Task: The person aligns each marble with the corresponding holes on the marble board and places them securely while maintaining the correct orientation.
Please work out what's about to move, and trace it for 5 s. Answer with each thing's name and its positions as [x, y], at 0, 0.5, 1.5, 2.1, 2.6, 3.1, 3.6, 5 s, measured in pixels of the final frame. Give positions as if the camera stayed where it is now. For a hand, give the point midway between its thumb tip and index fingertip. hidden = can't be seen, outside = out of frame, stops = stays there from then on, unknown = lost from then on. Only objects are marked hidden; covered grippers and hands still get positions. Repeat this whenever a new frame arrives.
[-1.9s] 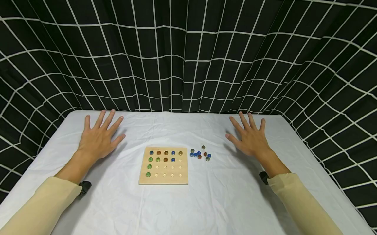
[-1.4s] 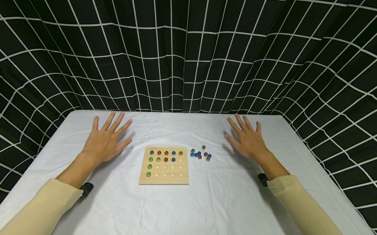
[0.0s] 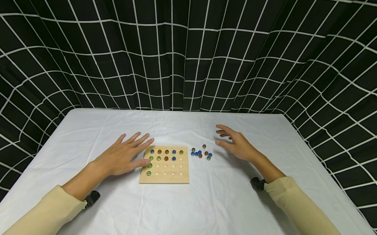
blue glass marble: [210, 155] [210, 155] [210, 155] [210, 155] [210, 155] [210, 154] [210, 153] [183, 169]
left hand: [155, 151] [157, 161] [153, 163] [152, 164] unknown
right hand: [220, 134] [217, 139] [215, 148] [214, 151] [213, 151] [212, 152] [213, 151] [185, 169]

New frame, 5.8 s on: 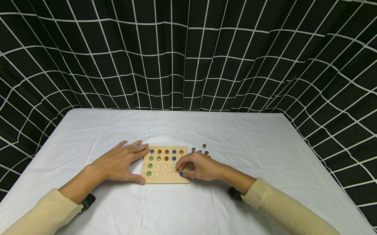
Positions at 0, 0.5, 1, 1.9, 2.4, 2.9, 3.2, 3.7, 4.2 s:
olive glass marble: [204, 146] [204, 146] [204, 146] [204, 146] [204, 145] [201, 145] [196, 146] [185, 156] [181, 166]
right hand: [183, 174] [191, 160] [205, 141] [208, 144] [207, 144] [203, 144] [198, 145] [187, 156] [183, 166]

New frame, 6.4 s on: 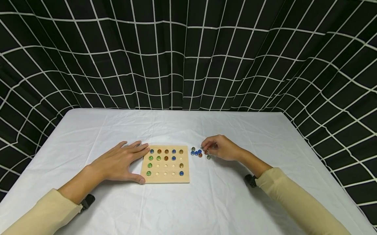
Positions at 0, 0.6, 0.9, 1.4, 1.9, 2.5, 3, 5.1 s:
amber glass marble: [206, 152] [205, 151] [202, 148] [192, 149] [185, 153] [180, 157] stops
right hand: [208, 151] [207, 150] [205, 147] [194, 150] [187, 154] [183, 157] [183, 157] [211, 155]

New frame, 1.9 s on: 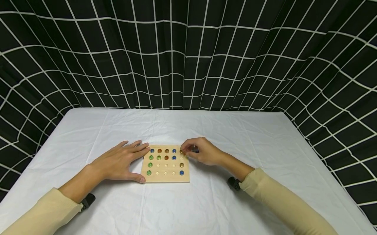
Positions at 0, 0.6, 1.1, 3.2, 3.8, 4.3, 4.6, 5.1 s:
gray-green glass marble: hidden hidden hidden [209, 156] [208, 156] [201, 155] [194, 155] [182, 162]
right hand: [187, 153] [183, 157] [183, 157] [212, 155] [210, 155] [203, 153] [196, 155] [185, 161]

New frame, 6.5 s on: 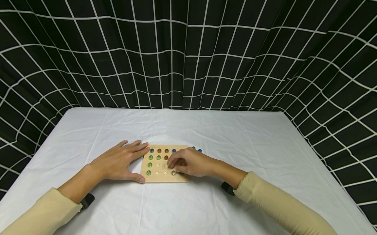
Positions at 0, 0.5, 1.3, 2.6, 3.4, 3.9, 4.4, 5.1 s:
deep blue glass marble: [200, 151] [200, 151] [200, 150] [194, 150] [177, 160] [174, 165] stops
right hand: [175, 169] [189, 151] [202, 148] [196, 148] [179, 159] [175, 164] [178, 160] [197, 151]

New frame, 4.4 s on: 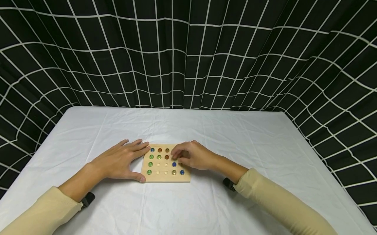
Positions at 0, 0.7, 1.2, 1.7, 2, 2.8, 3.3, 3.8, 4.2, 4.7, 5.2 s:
amber glass marble: [201, 154] [201, 154] [201, 154] [201, 155] [201, 155] [195, 154] [186, 154] [176, 156] [169, 161] [166, 164] [166, 164]
right hand: [178, 160] [198, 151] [202, 153] [203, 153] [203, 154] [197, 152] [188, 154] [178, 157] [171, 161] [168, 163] [174, 154]

